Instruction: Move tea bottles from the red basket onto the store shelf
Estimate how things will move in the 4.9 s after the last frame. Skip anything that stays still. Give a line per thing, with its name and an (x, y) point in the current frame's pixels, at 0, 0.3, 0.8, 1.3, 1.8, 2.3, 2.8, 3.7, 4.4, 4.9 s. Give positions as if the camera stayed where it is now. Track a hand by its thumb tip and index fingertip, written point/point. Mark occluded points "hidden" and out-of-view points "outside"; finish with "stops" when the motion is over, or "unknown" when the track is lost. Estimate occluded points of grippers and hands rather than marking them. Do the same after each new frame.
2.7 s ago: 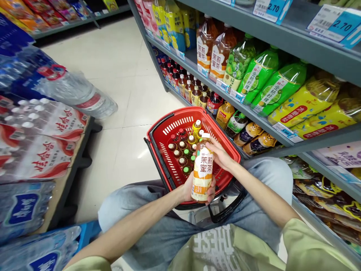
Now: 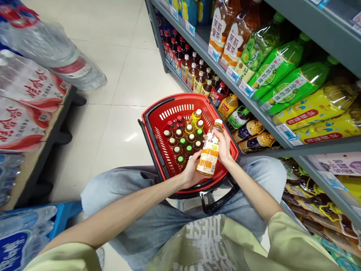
jasmine honey tea bottle with white cap and orange-white label: (210, 149) (211, 151) (210, 152) (210, 150) (214, 151) (214, 152) (212, 153) (213, 157) stops
left hand: (202, 150)/(214, 157) (206, 155)/(220, 162) (212, 164)/(218, 163) (213, 164)/(214, 158) (212, 166)/(212, 158) (211, 167)/(213, 159) (210, 163)/(213, 159) (219, 174)/(216, 165) (214, 172)/(220, 162) (212, 170)/(217, 163)

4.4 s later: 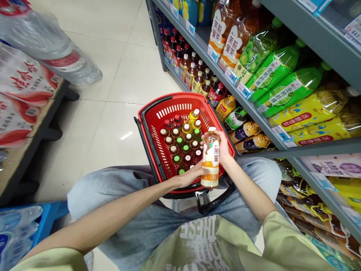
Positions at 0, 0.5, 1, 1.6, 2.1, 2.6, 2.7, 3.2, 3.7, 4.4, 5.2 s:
jasmine honey tea bottle with white cap and orange-white label: (211, 158) (210, 157) (209, 157) (208, 157) (210, 157) (214, 155) (215, 154) (210, 156) (209, 147) (211, 153) (215, 152)
left hand: (210, 172)/(216, 162) (208, 170)/(213, 163) (206, 159)/(211, 163) (211, 165)/(206, 161) (210, 163)/(209, 161) (212, 174)/(214, 151) (212, 174)/(214, 150) (210, 171)/(210, 153) (211, 168)/(204, 143) (210, 157)/(208, 147) (217, 151)/(219, 146)
right hand: (216, 129)/(208, 133) (216, 129)/(210, 133) (217, 130)/(210, 134) (208, 134)/(208, 136) (215, 132)/(210, 134) (221, 131)/(216, 131) (221, 130)/(216, 131) (214, 130)/(211, 133) (216, 127)/(214, 130) (216, 129)/(214, 133) (225, 123)/(217, 126)

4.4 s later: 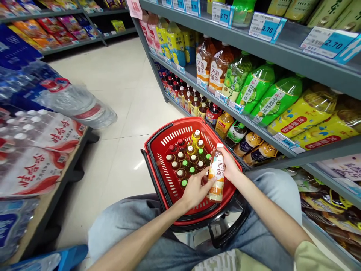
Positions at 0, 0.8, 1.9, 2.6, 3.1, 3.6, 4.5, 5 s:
jasmine honey tea bottle with white cap and orange-white label: (217, 174) (219, 172) (211, 176) (221, 184) (206, 172) (191, 154) hidden hidden
left hand: (215, 179)/(213, 167) (219, 172)/(222, 166) (217, 186)/(208, 175) (220, 185)/(211, 182) (214, 176)/(206, 158) (182, 147)/(188, 143) unknown
right hand: (217, 148)/(215, 152) (223, 142)/(216, 145) (209, 153)/(210, 154) (224, 153)/(221, 153) (208, 147)/(204, 145) (203, 182)/(198, 161) (236, 139)/(233, 141) (239, 138)/(237, 139)

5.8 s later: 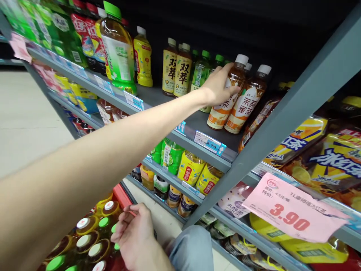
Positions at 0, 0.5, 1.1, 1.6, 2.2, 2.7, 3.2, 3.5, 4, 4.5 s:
jasmine honey tea bottle with white cap and orange-white label: (228, 93) (100, 149) stops
jasmine honey tea bottle with white cap and orange-white label: outside outside outside outside outside outside (77, 237) (80, 229) (84, 238) (88, 239)
left hand: (237, 90)/(235, 69) (212, 92)/(211, 66) (34, 267)/(52, 243) outside/(26, 262) outside outside/(65, 256) outside/(74, 254) (85, 262)/(89, 242) (69, 260)/(94, 240) (80, 261)/(99, 240)
right hand: (131, 209)/(127, 210) (138, 207)/(135, 208) (138, 214)/(141, 213) outside outside (90, 249)/(93, 240) (111, 204)/(104, 202) (84, 215)/(88, 214) (100, 207)/(90, 221) (76, 224)/(99, 214)

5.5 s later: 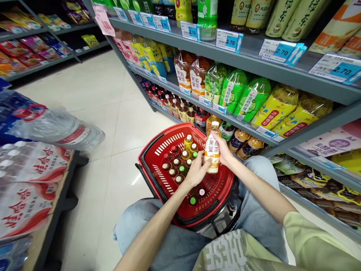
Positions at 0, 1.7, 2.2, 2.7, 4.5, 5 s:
jasmine honey tea bottle with white cap and orange-white label: (213, 148) (213, 151) (211, 153) (209, 157) (212, 163) (214, 156)
left hand: (212, 159)/(209, 153) (209, 157)/(212, 151) (210, 157)/(212, 154) (207, 161)/(209, 159) (215, 169)/(211, 166) (212, 161)/(216, 155)

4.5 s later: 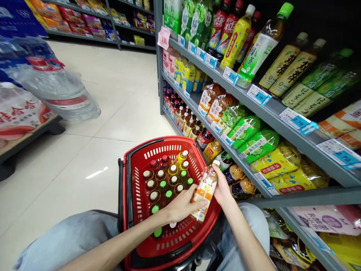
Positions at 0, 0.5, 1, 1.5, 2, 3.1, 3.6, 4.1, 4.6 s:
jasmine honey tea bottle with white cap and orange-white label: (205, 192) (211, 185) (210, 185) (205, 190) (210, 189) (209, 189) (212, 189) (215, 185) (210, 186)
left hand: (207, 201)/(202, 195) (209, 190)/(212, 184) (207, 191)/(207, 193) (200, 185)/(202, 191) (206, 191)/(203, 196) (207, 192)/(202, 196) (207, 194)/(204, 196) (207, 213)/(208, 194) (208, 192)/(207, 191)
right hand: (213, 164)/(212, 167) (225, 160)/(221, 162) (220, 161)/(218, 165) (214, 166)/(214, 166) (219, 165)/(218, 166) (218, 165)/(217, 167) (221, 165)/(219, 165) (225, 164)/(222, 164) (220, 164)/(218, 164)

